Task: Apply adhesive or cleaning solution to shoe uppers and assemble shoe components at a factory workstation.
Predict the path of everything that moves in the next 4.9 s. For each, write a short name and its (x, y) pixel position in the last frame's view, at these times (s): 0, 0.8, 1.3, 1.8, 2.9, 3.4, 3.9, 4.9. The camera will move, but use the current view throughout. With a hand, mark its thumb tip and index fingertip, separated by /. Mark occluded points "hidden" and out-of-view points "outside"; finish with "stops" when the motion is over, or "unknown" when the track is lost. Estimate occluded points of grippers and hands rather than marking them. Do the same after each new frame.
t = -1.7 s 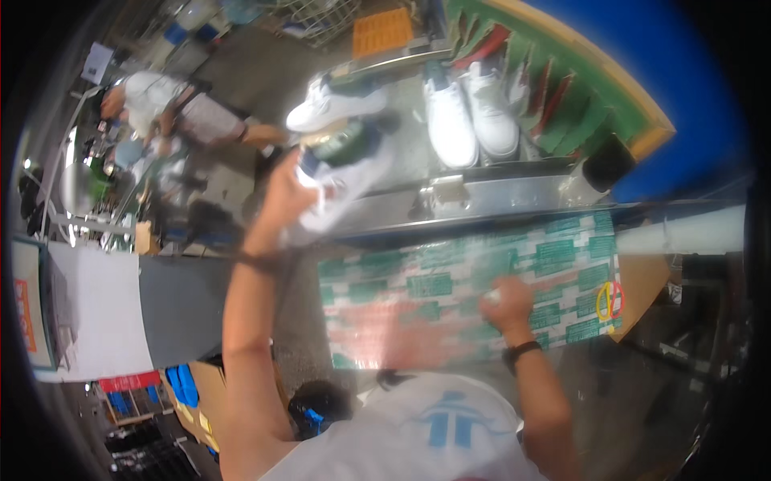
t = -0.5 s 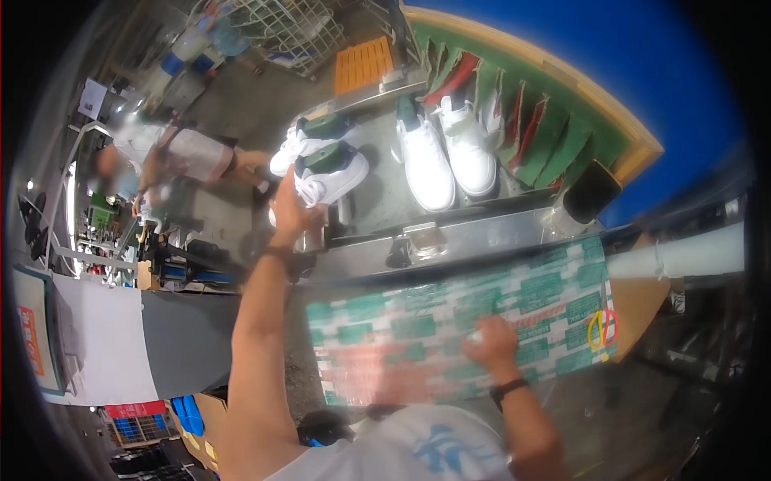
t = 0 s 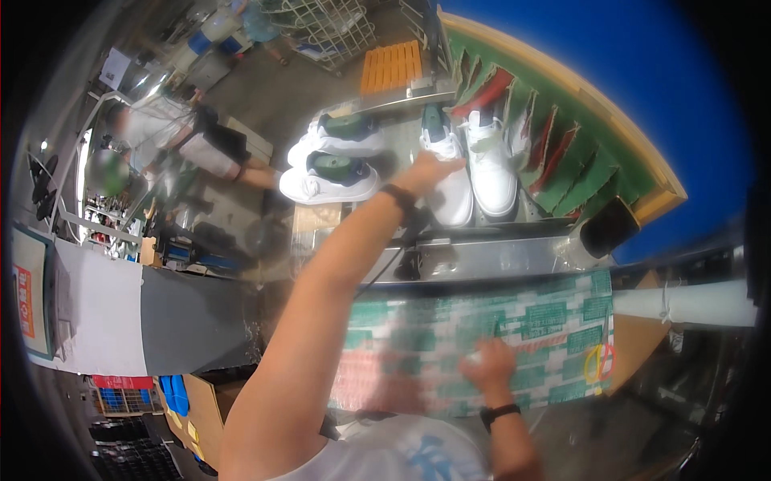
white sneaker with green last: (446, 168) (427, 144) (387, 331) (401, 372) (388, 385) (387, 390) (392, 391) (395, 393)
small white-handled tool: (473, 358) (473, 355) (473, 359) (489, 347) (365, 438) (425, 405) (436, 444) (439, 426)
left hand: (459, 167)/(440, 163) (423, 126)/(428, 130) (367, 332)/(370, 312) (397, 369)/(380, 341) (405, 358)/(410, 308) (417, 357)/(409, 306) (412, 359)/(409, 314) (404, 360)/(396, 318)
right hand: (462, 357)/(476, 347) (461, 356)/(475, 347) (465, 359)/(479, 351) (475, 345)/(487, 332) (362, 443)/(363, 414) (409, 412)/(418, 367) (423, 450)/(431, 404) (423, 434)/(430, 390)

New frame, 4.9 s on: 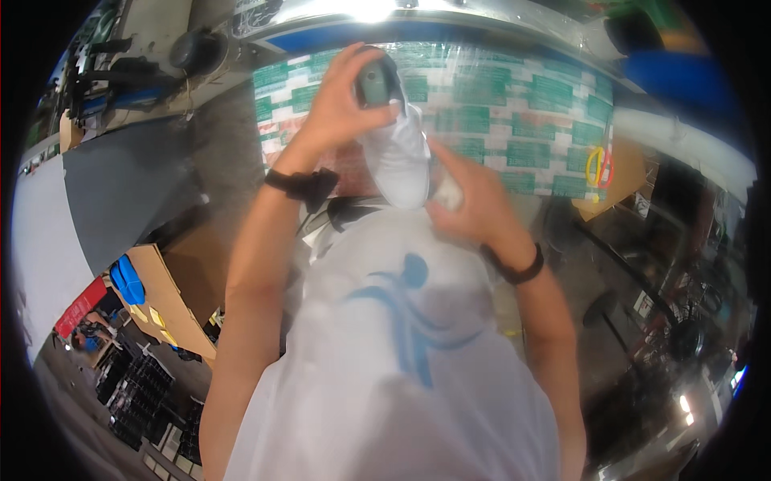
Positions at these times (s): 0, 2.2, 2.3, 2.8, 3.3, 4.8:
white sneaker with green last: (394, 136) (395, 131) (391, 134) (389, 133) (374, 125) outside
small white-handled tool: (447, 192) (395, 203) (402, 222) (425, 195) hidden (438, 128)
left hand: (390, 106)/(381, 51) (400, 106)/(387, 50) (395, 108)/(384, 50) (396, 109)/(386, 51) (351, 121)/(315, 74) outside
right hand: (426, 206)/(432, 142) (385, 214)/(384, 148) (392, 229)/(389, 178) (410, 206)/(419, 180) (392, 154)/(407, 136) (425, 132)/(447, 119)

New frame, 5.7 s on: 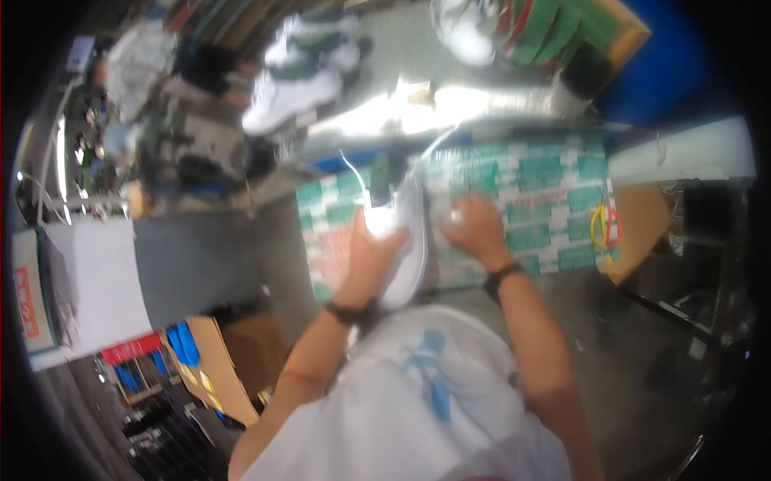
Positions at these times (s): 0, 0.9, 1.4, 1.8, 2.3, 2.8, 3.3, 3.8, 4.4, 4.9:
white sneaker with green last: (398, 234) (403, 236) (405, 240) (416, 236) (417, 238) (417, 237) (418, 237) (417, 228) (419, 230) (416, 240)
small white-handled tool: (453, 218) (385, 289) (411, 295) (418, 304) (455, 334) (422, 274) (413, 326) (375, 289) (386, 298) (422, 293)
left hand: (408, 228)/(384, 201) (400, 202)/(395, 157) (406, 199)/(399, 153) (418, 184)/(404, 155) (412, 181)/(401, 154) stops
right hand: (444, 224)/(457, 208) (388, 288)/(394, 236) (409, 308)/(404, 258) (422, 308)/(422, 249) (456, 342)/(456, 281) (420, 282)/(423, 233) (418, 333)/(421, 271) (378, 298)/(391, 277) (388, 307)/(404, 289) (416, 307)/(429, 293)

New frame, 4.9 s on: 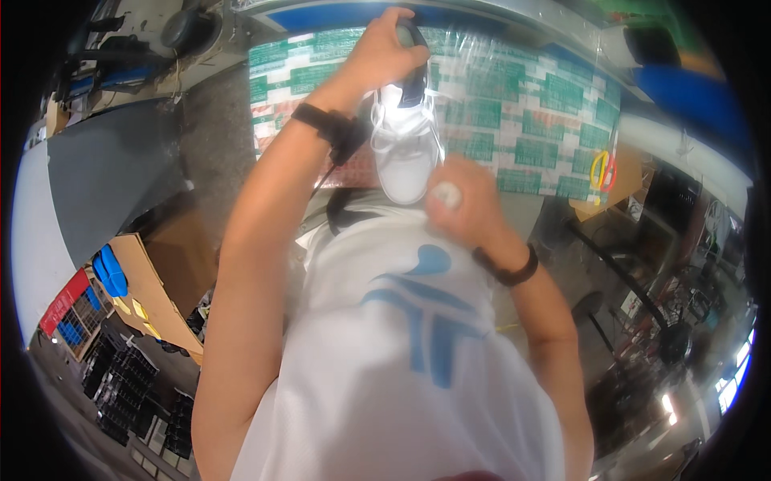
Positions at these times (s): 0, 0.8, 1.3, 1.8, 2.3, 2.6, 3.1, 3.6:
small white-handled tool: (446, 195) (427, 206) (482, 155) (525, 145) stops
left hand: (420, 50)/(408, 16) (413, 49)/(401, 13) (407, 59)/(401, 22) (425, 64)/(412, 29) (412, 59)/(394, 26) (379, 152)/(355, 95) (415, 130)/(371, 68) (428, 135)/(376, 72)
right hand: (416, 209)/(434, 193) (405, 219)/(430, 202) (457, 164)/(476, 144) (505, 294)/(507, 292) (481, 259)/(484, 257) (478, 258)/(480, 255) (499, 303)/(501, 299) (499, 303)/(499, 300)

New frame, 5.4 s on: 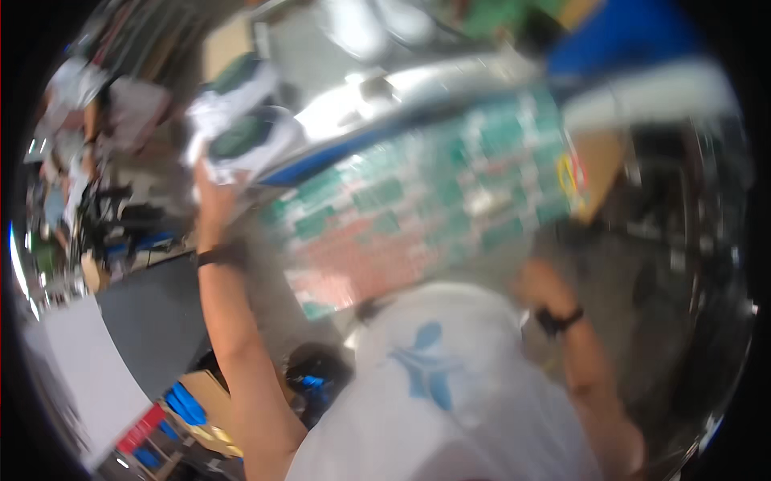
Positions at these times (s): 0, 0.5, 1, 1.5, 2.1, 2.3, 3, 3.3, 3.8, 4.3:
white sneaker with green last: (249, 144) (250, 153) (257, 161) stops
white sneaker with green last: (352, 24) (352, 24) (352, 24) (352, 24) (298, 37) (338, 34) (369, 190) (371, 241) (366, 227) (372, 227)
small white-handled tool: (487, 201) (466, 192) (456, 180) (446, 162) (435, 198) (451, 195) (477, 174) stops
red and yellow scissors: (571, 176) (571, 176) (571, 176) (571, 176) (571, 176) (571, 176) (571, 176) (561, 165) (553, 170) (652, 178)
left hand: (245, 177)/(216, 148) (246, 175)/(215, 145) (283, 288)/(291, 283) (273, 251)/(262, 255) (349, 32)/(326, 31) (351, 23)/(309, 28) (334, 210)/(350, 197) (369, 250)/(337, 231) (377, 226)/(338, 217) (383, 225)/(348, 217)
right hand: (509, 292)/(520, 297) (464, 216)/(459, 190) (447, 184)/(454, 167) (433, 168)/(442, 154) (449, 218)/(443, 190) (449, 220)/(443, 189) (451, 191)/(462, 151) (534, 174)/(551, 158) (538, 180)/(546, 175) (669, 178)/(659, 180)

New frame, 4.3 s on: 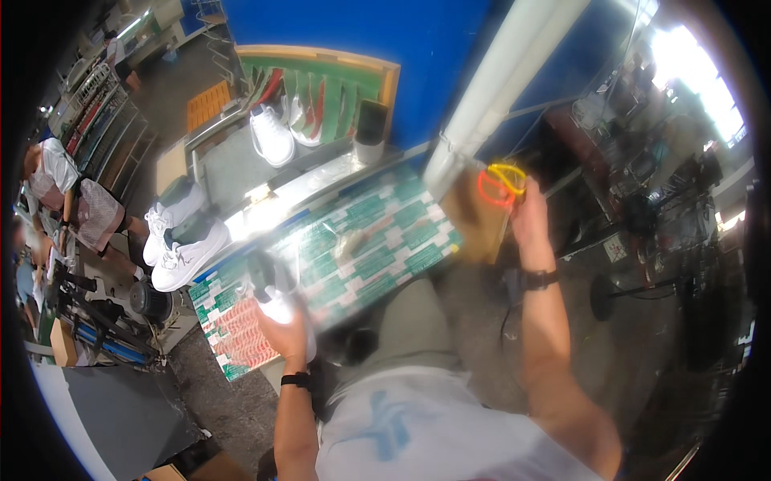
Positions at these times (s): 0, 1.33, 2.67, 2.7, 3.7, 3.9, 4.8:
white sneaker with green last: (279, 301) (296, 289) (298, 304) stops
small white-handled tool: (351, 244) (351, 244) (295, 331) (294, 330) (309, 321) (325, 343) (306, 330)
red and yellow scissors: (502, 185) (487, 138) stops
left hand: (290, 300)/(265, 298) (320, 296)/(283, 292) (283, 282)/(261, 248) (283, 282)/(262, 249) (289, 279)/(262, 248) stops
right hand: (528, 177)/(518, 185) (387, 231)/(391, 209) (304, 331)/(286, 296) (302, 334)/(287, 297) (317, 323)/(299, 285) (334, 347)/(317, 305) (314, 336)/(296, 297)

